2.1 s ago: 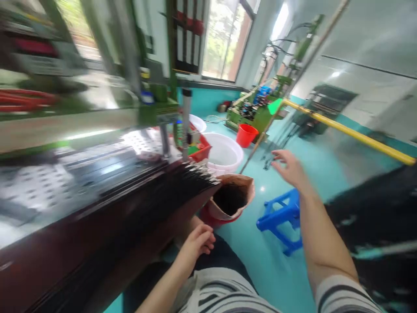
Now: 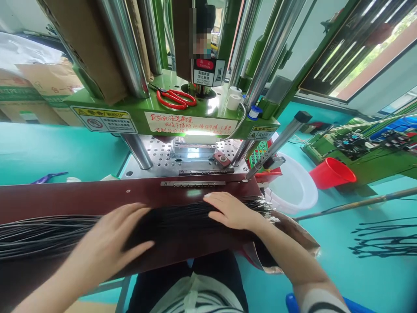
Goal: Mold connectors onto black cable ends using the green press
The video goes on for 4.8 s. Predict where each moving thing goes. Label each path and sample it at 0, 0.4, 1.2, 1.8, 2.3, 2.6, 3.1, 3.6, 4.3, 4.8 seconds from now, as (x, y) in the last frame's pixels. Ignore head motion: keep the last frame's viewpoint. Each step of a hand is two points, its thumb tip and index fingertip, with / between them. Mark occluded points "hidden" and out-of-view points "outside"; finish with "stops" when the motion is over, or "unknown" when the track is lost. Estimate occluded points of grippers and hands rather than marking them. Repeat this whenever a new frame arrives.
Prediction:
large bundle of black cables: (130, 228) (124, 222) (92, 225) (103, 220) (110, 219) (128, 214) (141, 214) (149, 214) (186, 212) (186, 212)
small bunch of black cables: hidden hidden hidden hidden hidden hidden hidden (233, 195) (245, 216) (263, 202)
slotted metal jig bar: (193, 183) (198, 185) (184, 180) stops
left hand: (147, 240)/(149, 210) (187, 202)/(178, 201) (199, 204)/(193, 202) (47, 210)/(35, 206) (59, 206)/(48, 200) (151, 230)/(160, 206) (188, 204)/(189, 191) (205, 188)/(201, 188) (221, 260)/(222, 254) (258, 209)/(248, 217)
right hand: (211, 215)/(205, 200) (210, 202)/(219, 200) (202, 182)/(198, 180) (225, 211)/(230, 203) (235, 213)/(235, 196) (224, 222)/(220, 206) (227, 222)/(229, 208) (232, 228)/(229, 218) (246, 212)/(235, 210) (280, 200)/(274, 195)

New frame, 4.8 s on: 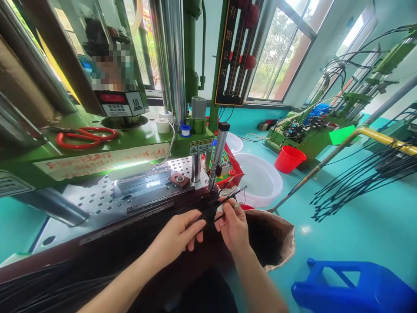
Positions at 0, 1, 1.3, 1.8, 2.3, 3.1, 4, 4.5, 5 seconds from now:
small bunch of black cables: (212, 211) (211, 213) (214, 216) (215, 228) (218, 224) (235, 234) (203, 262) (178, 275) (136, 257)
left hand: (206, 221)/(201, 234) (205, 222)/(202, 236) (208, 229)/(201, 245) (209, 228)/(205, 242) (209, 228)/(211, 236) (189, 217)/(189, 217) (210, 300)/(221, 267) (192, 246)/(202, 255) (145, 238)/(154, 243)
right hand: (226, 203)/(222, 200) (228, 205)/(227, 205) (236, 203)/(234, 201) (218, 212)/(219, 212) (238, 203)/(241, 205) (236, 219)/(230, 227) (194, 254)/(183, 268) (162, 252)/(145, 248) (160, 208)/(154, 207)

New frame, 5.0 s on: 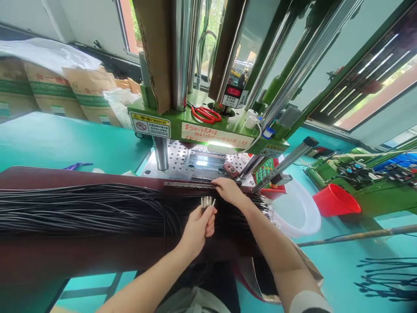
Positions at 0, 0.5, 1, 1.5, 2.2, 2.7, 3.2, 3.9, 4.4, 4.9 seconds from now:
small bunch of black cables: (205, 216) (200, 216) (226, 216) (225, 213) (221, 211) (214, 208) (216, 214) (218, 216) stops
slotted metal jig bar: (192, 184) (202, 194) (235, 192) (232, 190) (231, 190) (229, 190) (226, 191) (224, 192) stops
left hand: (215, 205)/(215, 213) (208, 205)/(210, 212) (241, 213)/(237, 216) (235, 206)/(231, 213) (234, 206)/(227, 212) (225, 197)/(224, 203) (227, 203)/(222, 206) (217, 196)/(212, 201) (219, 198)/(214, 204) (202, 187)/(201, 195)
right hand: (216, 187)/(210, 184) (222, 207)/(219, 208) (246, 202)/(237, 197) (242, 204)/(235, 197) (241, 206)/(235, 197) (240, 206)/(234, 198) (238, 206)/(232, 198) (237, 206)/(231, 198) stops

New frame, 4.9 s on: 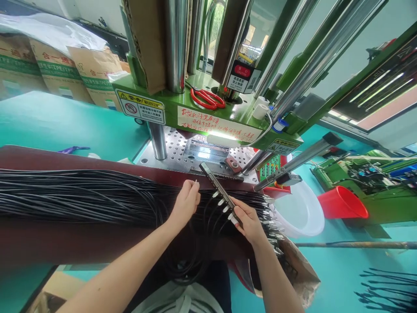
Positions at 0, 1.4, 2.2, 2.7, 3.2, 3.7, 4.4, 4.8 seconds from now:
small bunch of black cables: (211, 216) (207, 221) (221, 192) (221, 170) (216, 168) (212, 166) stops
slotted metal jig bar: (220, 190) (214, 194) (220, 166) hidden hidden hidden hidden hidden
left hand: (198, 181)/(198, 190) (205, 188)/(204, 202) (215, 168)/(215, 178) (227, 171)/(227, 169) (218, 160)/(218, 158) (202, 149)/(200, 146) unknown
right hand: (233, 205)/(228, 197) (231, 210)/(223, 202) (248, 176)/(238, 168) unknown

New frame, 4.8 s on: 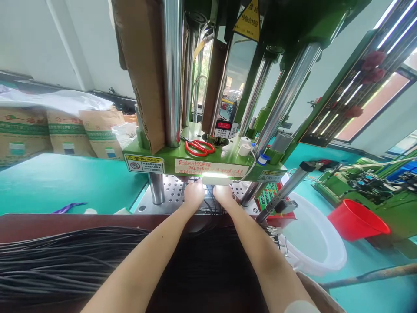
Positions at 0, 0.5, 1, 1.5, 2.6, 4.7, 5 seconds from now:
small bunch of black cables: (210, 203) (212, 206) (210, 205) (210, 203) (210, 203) (213, 214) (213, 214)
left hand: (200, 186)/(200, 184) (208, 187)/(208, 188) (207, 183)/(207, 184) (207, 189)/(204, 184) (205, 186)/(203, 181) unknown
right hand: (216, 186)/(215, 184) (210, 184)/(209, 185) (210, 182)/(208, 183) (215, 191)/(216, 186) (208, 184)/(209, 183) (268, 302)/(266, 289) (270, 301)/(267, 295)

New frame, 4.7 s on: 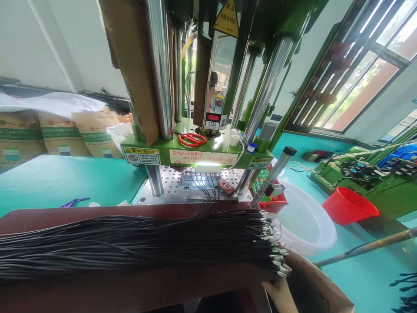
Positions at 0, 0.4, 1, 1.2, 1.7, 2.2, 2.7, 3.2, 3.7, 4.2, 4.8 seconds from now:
small bunch of black cables: hidden hidden hidden hidden hidden hidden (235, 213) (238, 204) (242, 199) (243, 211) (256, 207)
right hand: (261, 273)/(260, 264) (263, 273)/(261, 269) (262, 271)/(262, 270) (262, 272)/(262, 268) (261, 270)/(261, 265) (271, 276)/(266, 264) (286, 303)/(273, 284) (249, 294)/(235, 275) (229, 264)/(219, 255) (252, 210)/(247, 204) (271, 210)/(265, 214)

